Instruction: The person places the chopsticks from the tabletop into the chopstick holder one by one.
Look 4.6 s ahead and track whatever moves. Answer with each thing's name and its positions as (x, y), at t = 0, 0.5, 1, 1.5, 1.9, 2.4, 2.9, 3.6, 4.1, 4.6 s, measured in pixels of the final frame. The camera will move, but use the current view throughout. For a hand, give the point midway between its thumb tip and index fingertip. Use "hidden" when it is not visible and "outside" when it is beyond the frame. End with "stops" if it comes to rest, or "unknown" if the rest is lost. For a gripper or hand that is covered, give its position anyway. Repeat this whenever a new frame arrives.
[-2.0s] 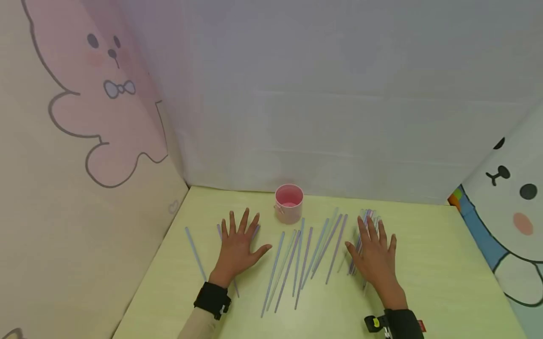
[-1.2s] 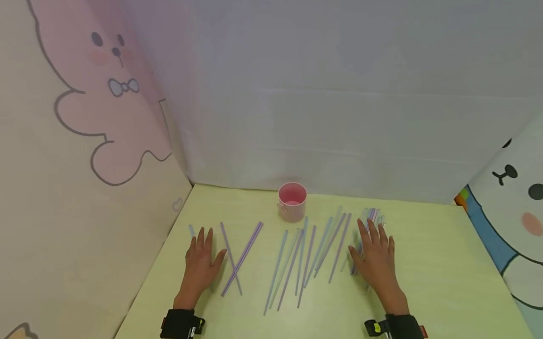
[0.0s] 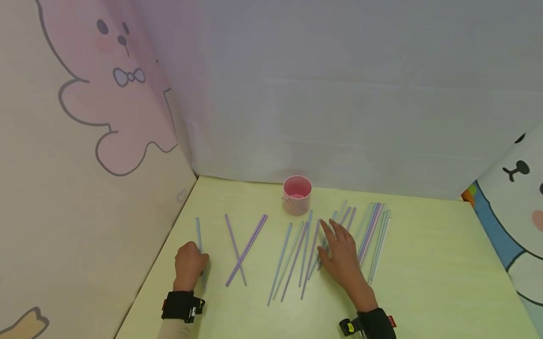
light blue straw-like chopstick: (200, 249) (203, 246) (222, 238) (263, 244) (282, 244) (292, 235) (309, 217) (337, 187) (338, 183) (321, 186)
left hand: (199, 258) (202, 257) (222, 242) (259, 247) (275, 252) (269, 252) (238, 246) (232, 247) (227, 250) unknown
right hand: (319, 234) (313, 235) (305, 233) (286, 233) (284, 236) (296, 225) (314, 209) (339, 183) (345, 177) (324, 182)

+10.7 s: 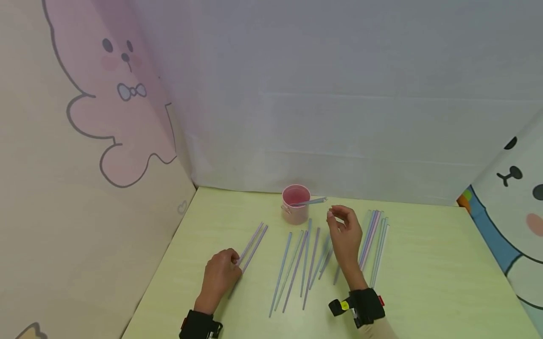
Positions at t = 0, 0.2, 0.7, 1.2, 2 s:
purple straw-like chopstick: (243, 256) (245, 254) (261, 249) (277, 248) (291, 241)
left hand: (236, 265) (240, 262) (254, 258) (267, 260) (264, 260)
right hand: (330, 211) (322, 223) (295, 235) (287, 237) (300, 229)

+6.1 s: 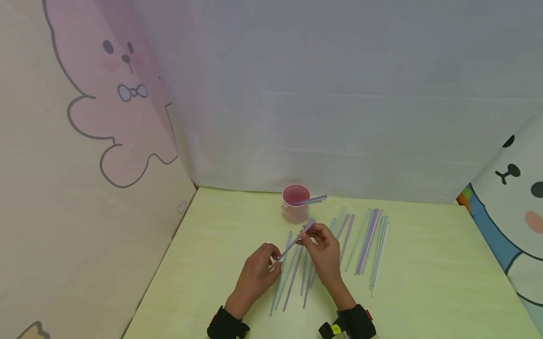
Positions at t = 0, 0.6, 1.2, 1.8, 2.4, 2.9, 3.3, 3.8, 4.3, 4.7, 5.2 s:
purple straw-like chopstick: (290, 246) (334, 224) (367, 197) (355, 182) (326, 190) (317, 194) (312, 197) stops
light blue straw-like chopstick: (281, 273) (281, 273) (273, 264) (260, 263) (260, 263) (261, 261) (262, 258) (274, 251) (285, 251) (290, 247) (311, 231)
left hand: (279, 260) (278, 273) (267, 271) (250, 272) (251, 271) (253, 269) (254, 268) (266, 260) (276, 261) (276, 261) (266, 262)
right hand: (303, 233) (351, 213) (385, 190) (375, 177) (343, 184) (329, 191) (328, 193) (322, 222) (300, 236) (306, 233) (333, 217)

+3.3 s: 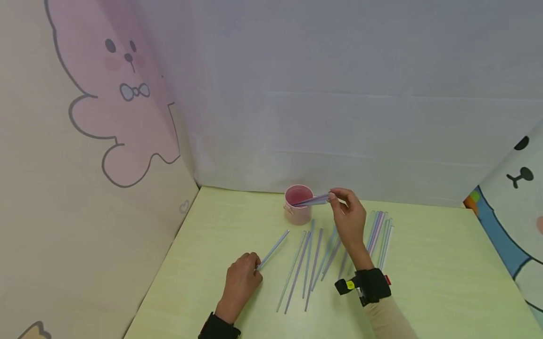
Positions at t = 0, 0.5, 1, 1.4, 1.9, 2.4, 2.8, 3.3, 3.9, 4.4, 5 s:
light blue straw-like chopstick: (264, 260) (276, 253) (287, 253) (293, 249) (313, 234) (346, 204) (352, 190) (344, 189) (333, 192) (325, 196) (320, 198)
pale green straw-like chopstick: (291, 271) (291, 271) (291, 271) (291, 271) (291, 271) (291, 271) (291, 271) (291, 271) (291, 269) (282, 265) (279, 267)
left hand: (255, 269) (268, 262) (277, 263) (277, 263) (268, 264) (269, 263) (275, 266) (285, 278) (283, 280) (271, 276) (268, 279)
right hand: (332, 195) (325, 225) (302, 239) (308, 236) (336, 219) (366, 196) (374, 181) (367, 181) (354, 184) (343, 189) (335, 195)

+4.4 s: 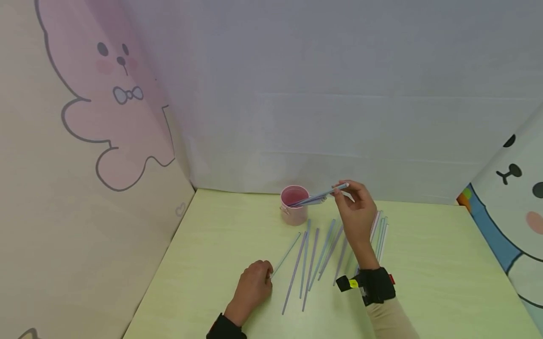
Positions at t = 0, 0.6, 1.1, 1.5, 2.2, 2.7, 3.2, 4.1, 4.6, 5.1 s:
pale green straw-like chopstick: (279, 266) (276, 268) (276, 269) (279, 264) (281, 260) (291, 254) (297, 250) (327, 215) (336, 193) (339, 182)
purple straw-like chopstick: (294, 273) (294, 273) (294, 273) (294, 273) (294, 273) (294, 273) (294, 273) (294, 273) (293, 271) (277, 257)
left hand: (268, 277) (265, 281) (264, 282) (265, 278) (270, 272) (276, 270) (277, 270) (285, 280) (284, 279) (267, 269)
right hand: (338, 189) (330, 194) (334, 200) (329, 221) (309, 236) (307, 235) (312, 231) (348, 204) (358, 186) (363, 175)

